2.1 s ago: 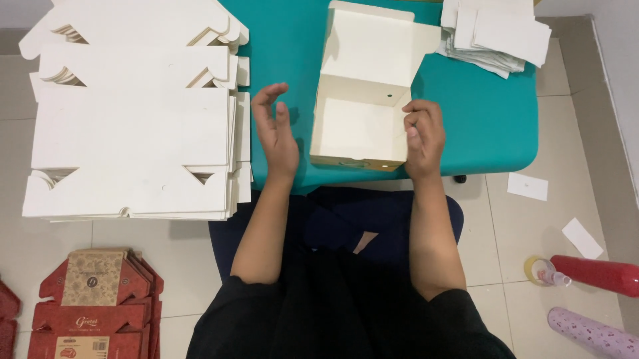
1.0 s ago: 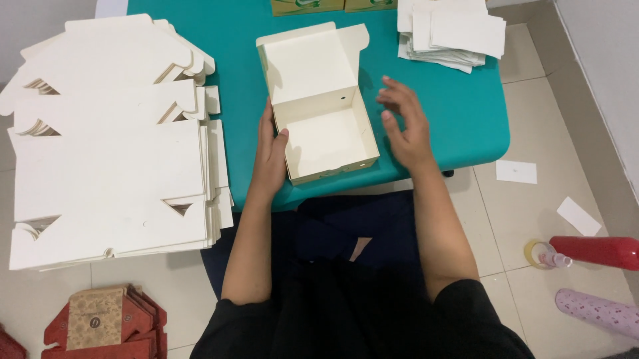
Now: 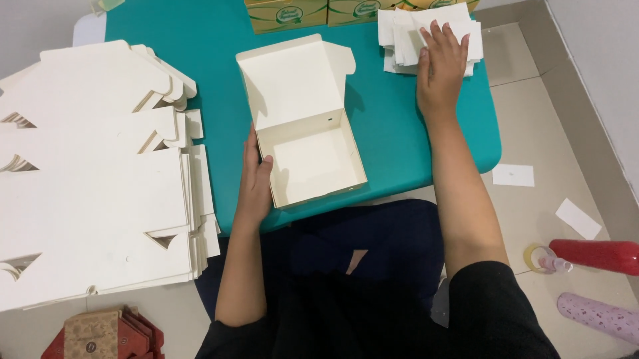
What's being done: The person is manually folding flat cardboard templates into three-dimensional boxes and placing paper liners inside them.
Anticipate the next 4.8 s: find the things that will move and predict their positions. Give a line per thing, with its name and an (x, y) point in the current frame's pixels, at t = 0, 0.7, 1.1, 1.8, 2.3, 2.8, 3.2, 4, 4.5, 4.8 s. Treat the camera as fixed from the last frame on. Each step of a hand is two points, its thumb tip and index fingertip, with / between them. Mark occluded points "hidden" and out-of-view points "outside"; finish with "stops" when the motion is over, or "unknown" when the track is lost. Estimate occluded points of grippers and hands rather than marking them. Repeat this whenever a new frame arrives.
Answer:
yellow snack box: (302, 126) (283, 154) (270, 167) (287, 202) (298, 175) (297, 175) (297, 174) (292, 180) (291, 181) (286, 187)
white paper liner: (439, 28) (288, 185) (302, 174) (308, 181) (314, 166) (313, 165) (311, 164) (310, 167) (308, 169) hidden
left hand: (268, 159)/(256, 124) (264, 157)/(251, 126) (259, 160)/(247, 128) (274, 175)/(251, 129) (255, 150)/(255, 115) (256, 161)/(248, 125) (252, 160)/(249, 125) (240, 161)/(249, 129) (254, 163)/(249, 122) (244, 173)/(263, 137)
right hand: (424, 49)/(420, 29) (273, 176)/(276, 165) (377, 65)/(346, 69) (377, 155)/(348, 109) (365, 144)/(366, 102) (370, 149)/(366, 109) (372, 148)/(366, 109) (365, 155)/(360, 106) (358, 156)/(357, 109) (373, 157)/(348, 121)

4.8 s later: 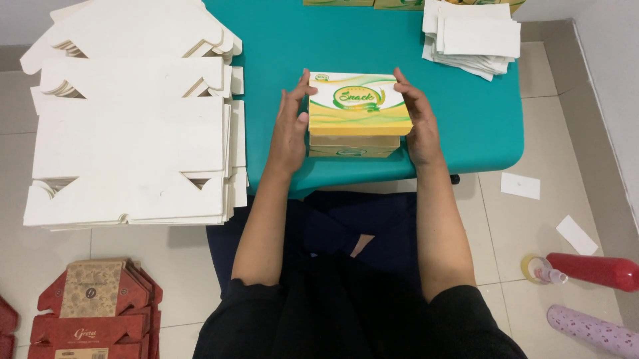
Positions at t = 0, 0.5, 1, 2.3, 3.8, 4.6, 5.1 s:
yellow snack box: (356, 113) (356, 111) (355, 111) outside outside stops
left hand: (302, 111)/(319, 87) (321, 141)/(321, 128) (323, 158)/(313, 140) (259, 19)/(205, 1) (127, 227)/(112, 169) (106, 217)/(93, 169) (91, 213)/(86, 170)
right hand: (419, 119)/(396, 87) (391, 140)/(388, 125) (407, 145)/(405, 130) (286, 41)/(298, 3) (190, 215)/(161, 171) (185, 206)/(178, 176) (184, 188)/(159, 171)

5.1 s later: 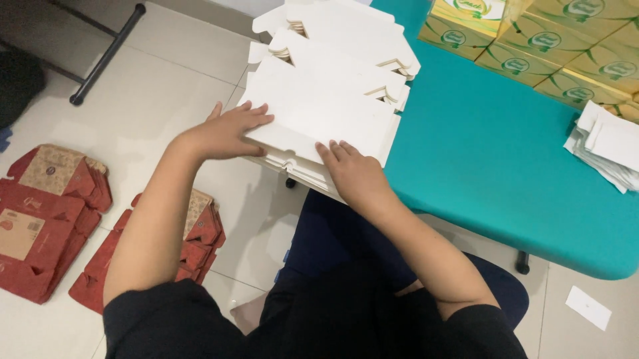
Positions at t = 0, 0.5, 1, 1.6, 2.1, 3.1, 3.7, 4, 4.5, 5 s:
flat cardboard box template: (327, 90) (463, 143) (505, 165) (497, 164) (495, 164) (501, 176) (491, 177) (490, 174) (497, 171) (502, 175)
left hand: (265, 153)/(271, 119) (391, 206)/(412, 192) (449, 205)/(483, 180) (446, 228)/(474, 204) (443, 232)/(471, 202) (479, 279)/(511, 270) (464, 245)/(479, 207) (460, 244)/(475, 206) (452, 242)/(469, 203) (439, 238)/(444, 200)
right hand: (334, 166)/(319, 144) (492, 230)/(469, 211) (459, 239)/(488, 210) (478, 233)/(490, 204) (502, 248)/(524, 219) (502, 245)/(501, 224) (514, 176)/(505, 161) (520, 206)/(528, 197) (511, 225)/(509, 217) (467, 216)/(468, 204)

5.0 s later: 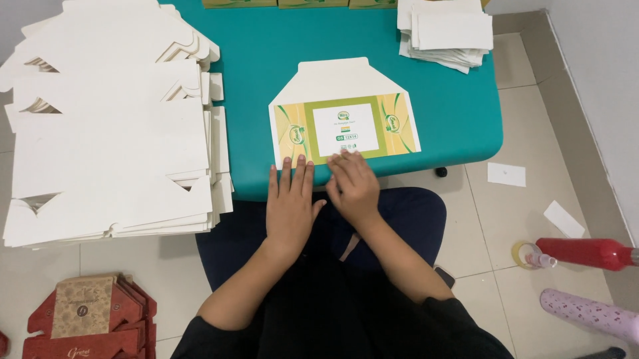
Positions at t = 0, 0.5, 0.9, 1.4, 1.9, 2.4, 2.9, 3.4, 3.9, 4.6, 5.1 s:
flat cardboard box template: (342, 115) (342, 113) (374, 127) (343, 93) (340, 91) (345, 101) (348, 101) (348, 101) (347, 101) (381, 121) (362, 126)
left hand: (325, 201)/(310, 164) (303, 159)/(262, 134) (308, 175)/(299, 150) (310, 131)/(266, 100) (350, 185)/(347, 148) (347, 194)/(339, 161) (351, 200)/(342, 162) (332, 198)/(324, 160) (305, 189)/(299, 172) (303, 195)/(298, 177) (282, 177)/(287, 166)
right hand: (333, 170)/(326, 160) (390, 153)/(425, 126) (423, 168)/(454, 150) (342, 179)/(353, 153) (362, 152)/(365, 126) (344, 164)/(341, 155) (354, 167)/(352, 160) (397, 161)/(391, 157) (416, 80)/(424, 68) (396, 194)/(404, 174) (307, 213)/(306, 173)

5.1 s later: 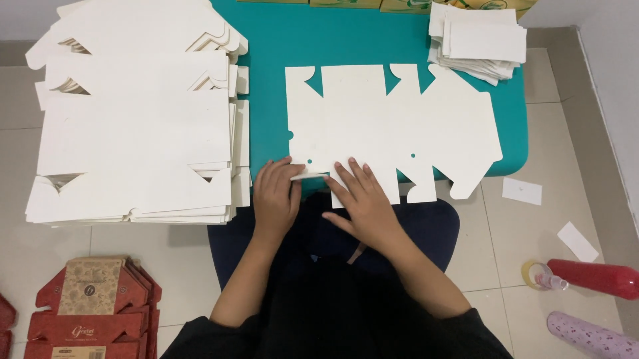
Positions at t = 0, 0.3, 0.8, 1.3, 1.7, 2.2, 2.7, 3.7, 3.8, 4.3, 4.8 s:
left hand: (300, 176)/(305, 166) (300, 165)/(293, 147) (320, 195)/(312, 170) (323, 192)/(313, 171) (315, 191)/(319, 168) (312, 196)/(323, 167) (331, 215)/(326, 163) (339, 199)/(330, 170) (340, 198)/(330, 169) (375, 220)/(389, 172) (377, 205)/(383, 165)
right hand: (321, 215)/(324, 174) (316, 199)/(320, 163) (321, 195)/(325, 168) (327, 189)/(319, 166) (330, 184)/(326, 171) (365, 204)/(345, 176) (381, 159)/(408, 133) (383, 176)/(380, 168) (384, 178)/(380, 168) (381, 199)/(382, 166) (420, 183)/(425, 165)

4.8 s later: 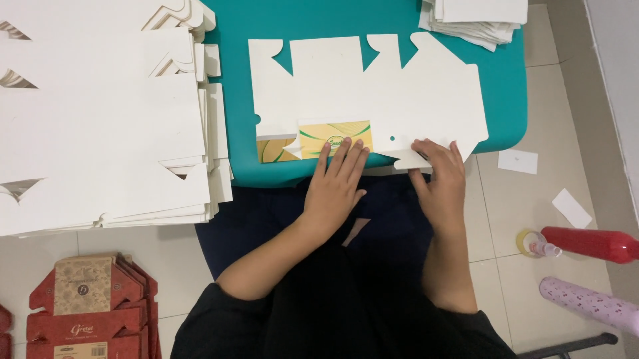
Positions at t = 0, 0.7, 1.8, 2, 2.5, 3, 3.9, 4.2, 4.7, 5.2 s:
flat cardboard box template: (362, 103) (356, 104) (357, 102) (359, 103) (357, 101) (368, 104) (359, 104) (372, 109) (361, 119) (349, 109)
left hand: (364, 191)/(368, 148) (373, 184)/(378, 147) (388, 187)/(380, 148) (389, 187)/(386, 144) (385, 188)/(407, 140) (371, 205)/(385, 159) (364, 179)/(364, 156) (345, 196)/(341, 161) (315, 206)/(317, 200) (317, 204)/(318, 202)
right hand: (408, 165)/(413, 145) (387, 152)/(383, 145) (444, 145)/(473, 118) (436, 135)/(454, 124) (435, 146)/(433, 135) (446, 164)/(445, 159) (435, 181)/(436, 177) (386, 207)/(392, 204) (344, 213)/(341, 206) (325, 204)/(320, 199)

